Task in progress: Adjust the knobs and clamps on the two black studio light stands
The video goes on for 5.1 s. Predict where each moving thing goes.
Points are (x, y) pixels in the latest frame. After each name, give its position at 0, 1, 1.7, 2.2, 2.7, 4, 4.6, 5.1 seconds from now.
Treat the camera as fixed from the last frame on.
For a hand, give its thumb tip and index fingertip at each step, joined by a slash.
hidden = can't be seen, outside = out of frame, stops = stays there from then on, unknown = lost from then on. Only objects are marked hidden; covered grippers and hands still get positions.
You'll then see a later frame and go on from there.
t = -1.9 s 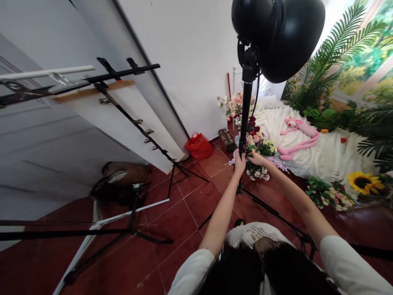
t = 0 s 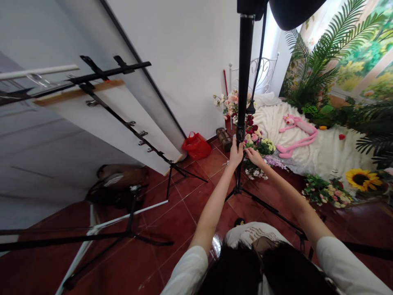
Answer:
black light stand with dome reflector lamp: (243, 94) (243, 96) (242, 96) (242, 97) (242, 99) (254, 153) stops
left hand: (241, 142)/(242, 140) (242, 142)/(243, 139) (239, 148)/(243, 149) (240, 148)/(242, 150) (241, 148)/(243, 149) (319, 175)/(316, 174) outside outside
right hand: (246, 150)/(244, 152) (243, 151)/(245, 154) (248, 150)/(239, 152) (247, 147)/(242, 153) (244, 146)/(248, 155) (336, 212)/(337, 214) outside outside

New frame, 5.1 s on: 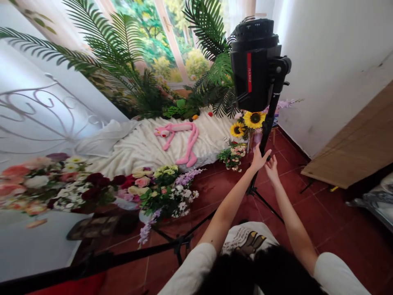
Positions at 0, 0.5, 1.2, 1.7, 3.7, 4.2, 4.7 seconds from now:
black light stand with red-striped strobe: (273, 108) (273, 107) (271, 106) (270, 106) (266, 120) (266, 123) (266, 126)
left hand: (271, 150)/(264, 143) (263, 146)/(264, 149) (263, 145)/(264, 150) (263, 145)/(264, 149) (255, 143)/(262, 145) stops
right hand: (264, 162)/(271, 154) (273, 154)/(267, 162) (268, 155)/(267, 157) (266, 159)/(267, 158) (256, 134)/(259, 128) (255, 139)/(260, 133) (265, 152)/(267, 146)

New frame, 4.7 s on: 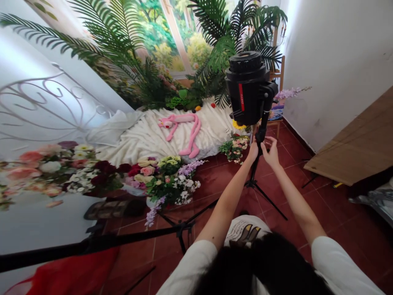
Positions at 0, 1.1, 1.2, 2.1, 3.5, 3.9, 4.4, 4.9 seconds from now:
black light stand with dome reflector lamp: (49, 253) (49, 253) (49, 253) (49, 253) (49, 253) (49, 253) (49, 253) outside
black light stand with red-striped strobe: (265, 116) (265, 118) (265, 118) (265, 118) (233, 180) stops
left hand: (255, 136)/(262, 140) (256, 135)/(263, 142) (257, 136)/(263, 142) (256, 136)/(263, 142) (179, 189)/(184, 189) outside outside/(38, 263) (56, 258)/(79, 237)
right hand: (262, 144)/(265, 138) (268, 148)/(269, 148) (268, 150)/(269, 150) (266, 146)/(269, 149) (208, 172)/(212, 173) (156, 201)/(161, 200) (86, 250)/(87, 223) (92, 236)/(92, 227)

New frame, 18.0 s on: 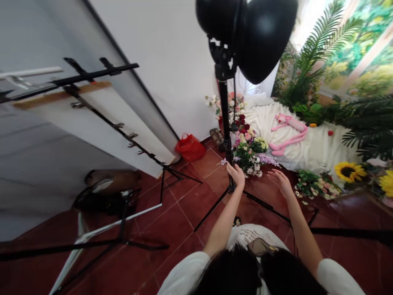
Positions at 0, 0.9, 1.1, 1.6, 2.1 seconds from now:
black light stand with dome reflector lamp: (224, 102) (280, 149) stops
left hand: (235, 164)/(229, 161) (353, 194)/(355, 192) (384, 207)/(390, 209) outside unknown
right hand: (275, 172)/(273, 171) (377, 240)/(385, 244) (386, 245)/(391, 248) (392, 248)/(385, 248) outside

